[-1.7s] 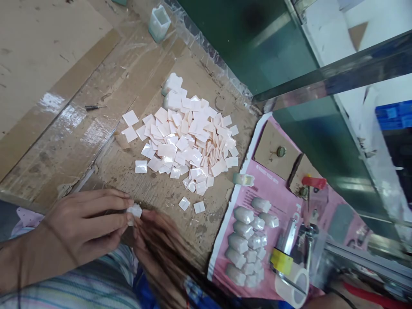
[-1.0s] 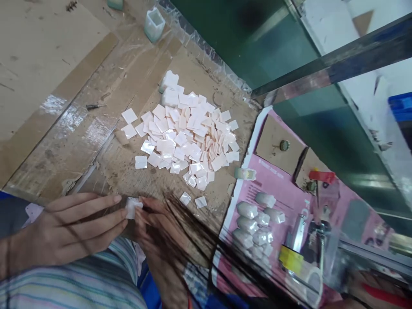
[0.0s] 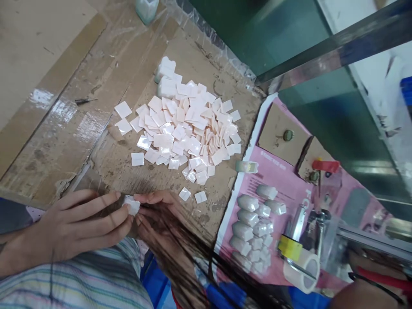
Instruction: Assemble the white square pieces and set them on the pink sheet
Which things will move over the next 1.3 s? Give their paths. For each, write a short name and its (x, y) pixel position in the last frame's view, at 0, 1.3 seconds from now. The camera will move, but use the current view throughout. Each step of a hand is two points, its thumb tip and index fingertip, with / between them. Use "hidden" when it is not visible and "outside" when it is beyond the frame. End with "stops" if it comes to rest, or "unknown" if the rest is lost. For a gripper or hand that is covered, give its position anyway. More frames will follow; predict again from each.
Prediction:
right hand: (137, 218)/(147, 202) (128, 217)/(146, 199)

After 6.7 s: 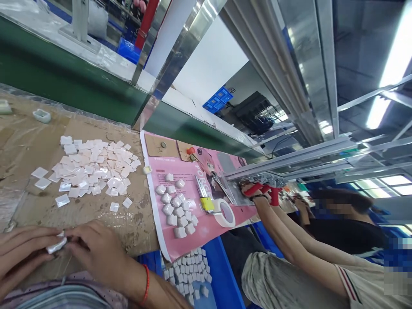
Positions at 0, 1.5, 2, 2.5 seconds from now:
small translucent white shell piece: (57, 245) hidden hidden (144, 165)
small white shell with yellow inside: (147, 170) (125, 149) (84, 136) (82, 135)
small white shell with yellow inside: hidden outside outside (43, 246)
right hand: (59, 258)/(57, 239) (123, 153)/(124, 142) (88, 139)/(91, 128) (114, 212)/(115, 210)

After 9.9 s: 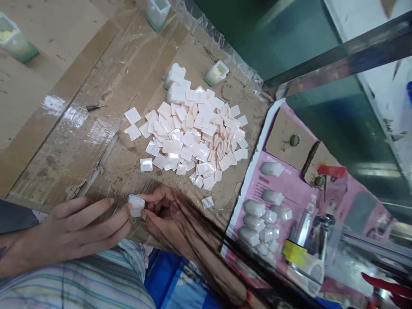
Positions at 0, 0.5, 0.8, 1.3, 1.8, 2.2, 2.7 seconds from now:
right hand: (138, 214)/(139, 204) (130, 216)/(137, 202) (128, 222)/(137, 201) (136, 218)/(139, 203) (135, 210)/(142, 204) (136, 214)/(141, 203) (137, 209)/(140, 204)

